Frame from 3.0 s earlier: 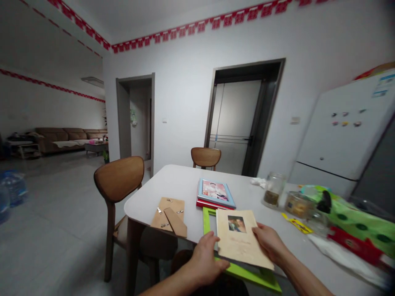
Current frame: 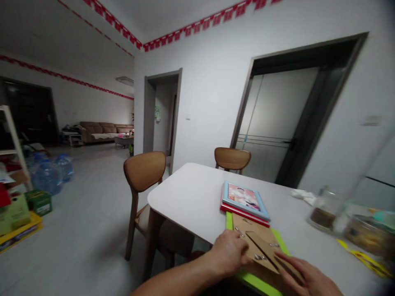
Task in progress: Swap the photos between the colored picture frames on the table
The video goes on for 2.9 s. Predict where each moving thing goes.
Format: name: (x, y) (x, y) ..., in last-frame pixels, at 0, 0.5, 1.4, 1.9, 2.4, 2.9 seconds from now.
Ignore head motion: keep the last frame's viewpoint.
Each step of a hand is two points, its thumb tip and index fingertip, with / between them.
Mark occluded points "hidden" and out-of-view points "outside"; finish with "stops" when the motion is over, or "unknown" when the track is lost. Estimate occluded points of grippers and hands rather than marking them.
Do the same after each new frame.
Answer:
green picture frame: (259, 257) (255, 257) (255, 250) (256, 253) (254, 250) (254, 250)
brown backing board with stand: (259, 247) (255, 252) (254, 247) (253, 250) (252, 243) (253, 243)
left hand: (254, 266)/(244, 255) (249, 271)/(243, 258) (241, 281)/(240, 263) (245, 282)/(241, 261) stops

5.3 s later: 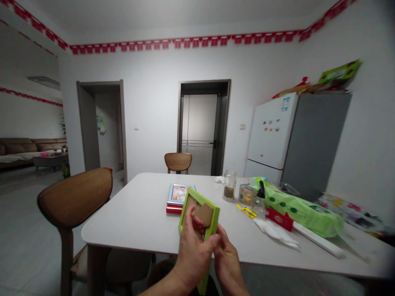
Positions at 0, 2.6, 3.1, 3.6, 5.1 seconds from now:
light blue picture frame: (180, 194) (180, 210) (177, 227) (181, 241) (180, 244)
brown backing board with stand: hidden hidden (175, 225) (180, 239) (181, 240)

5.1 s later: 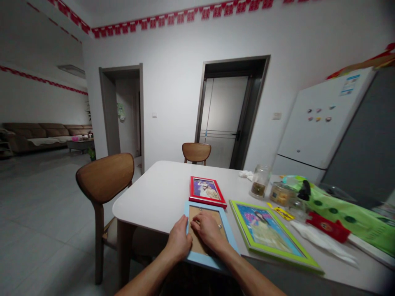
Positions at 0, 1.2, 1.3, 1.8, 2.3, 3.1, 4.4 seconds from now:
light blue picture frame: (208, 235) (208, 235) (208, 235) (210, 236) (214, 241) (217, 232) (215, 237)
brown backing board with stand: (208, 231) (205, 231) (206, 231) (208, 232) (178, 217) (155, 218) (155, 218)
cream paper insert with small picture: hidden hidden hidden hidden (209, 231) (209, 224) (174, 204)
left hand: (187, 235)/(187, 217) (188, 236)/(189, 217) (188, 236)/(190, 217) (192, 231)/(190, 217) (166, 209)/(167, 213) (202, 233)/(198, 216) (164, 225)/(164, 211)
right hand: (195, 220)/(195, 222) (213, 253)/(206, 247) (210, 250)/(205, 247) (215, 236)/(208, 224) (219, 225)/(218, 217) (233, 221)/(234, 209) (233, 235)/(228, 224)

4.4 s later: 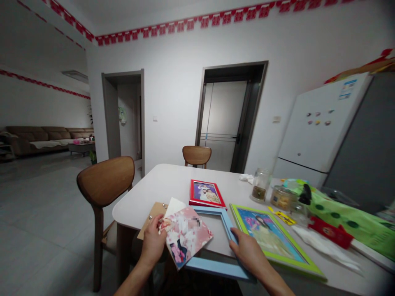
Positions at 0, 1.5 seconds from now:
light blue picture frame: (216, 242) (220, 266)
cream paper insert with small picture: (174, 208) (177, 198)
pink portrait photo: (186, 235) (202, 220)
left hand: (164, 229)/(164, 215) (184, 214)/(187, 215)
right hand: (234, 240)/(229, 229) (215, 213)/(209, 206)

